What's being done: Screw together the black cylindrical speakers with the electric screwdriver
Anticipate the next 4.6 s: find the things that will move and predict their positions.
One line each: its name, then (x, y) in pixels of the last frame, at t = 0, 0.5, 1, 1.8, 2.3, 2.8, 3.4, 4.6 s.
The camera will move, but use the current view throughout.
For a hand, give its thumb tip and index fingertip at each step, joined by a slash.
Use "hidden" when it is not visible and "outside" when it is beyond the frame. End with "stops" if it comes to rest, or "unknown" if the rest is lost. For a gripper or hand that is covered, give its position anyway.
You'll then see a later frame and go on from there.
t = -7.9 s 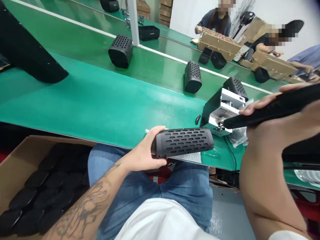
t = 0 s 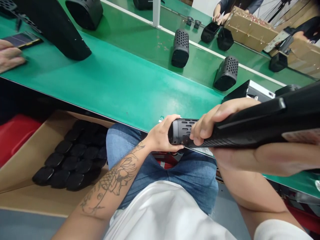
black electric screwdriver: (260, 125) (300, 127) outside outside outside outside (313, 140) (308, 113)
black cylindrical speaker: (187, 132) (179, 133) (192, 130) (201, 130) (198, 129) (197, 129) (197, 129) (202, 131)
left hand: (180, 147)/(180, 117) (178, 147)/(181, 126) (182, 150)/(174, 125) (209, 150)/(211, 121) (210, 145)/(206, 118) (211, 146)/(207, 118) (211, 147)/(207, 119) (210, 134)/(200, 120)

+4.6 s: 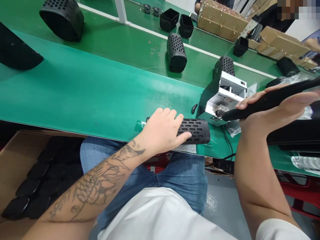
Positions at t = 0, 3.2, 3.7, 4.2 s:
black electric screwdriver: (273, 100) (171, 143) hidden hidden
black cylindrical speaker: (181, 131) (160, 137) (158, 140) (174, 132)
left hand: (188, 133)/(178, 120) (175, 130)/(167, 127) (168, 135)/(166, 129) (158, 145)/(157, 114)

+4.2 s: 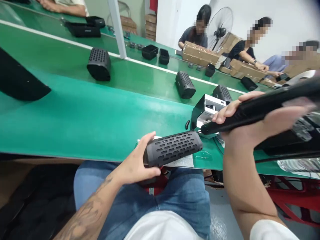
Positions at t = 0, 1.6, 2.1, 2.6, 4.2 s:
black electric screwdriver: hidden hidden hidden (284, 163) (232, 141)
black cylindrical speaker: (173, 148) (172, 79) stops
black cylindrical speaker: (185, 85) (195, 84) (179, 88) (172, 149) (171, 146)
left hand: (159, 162)/(156, 133) (200, 85)/(195, 90) (166, 98)/(164, 90) (154, 153)/(161, 138) (155, 147)/(158, 135)

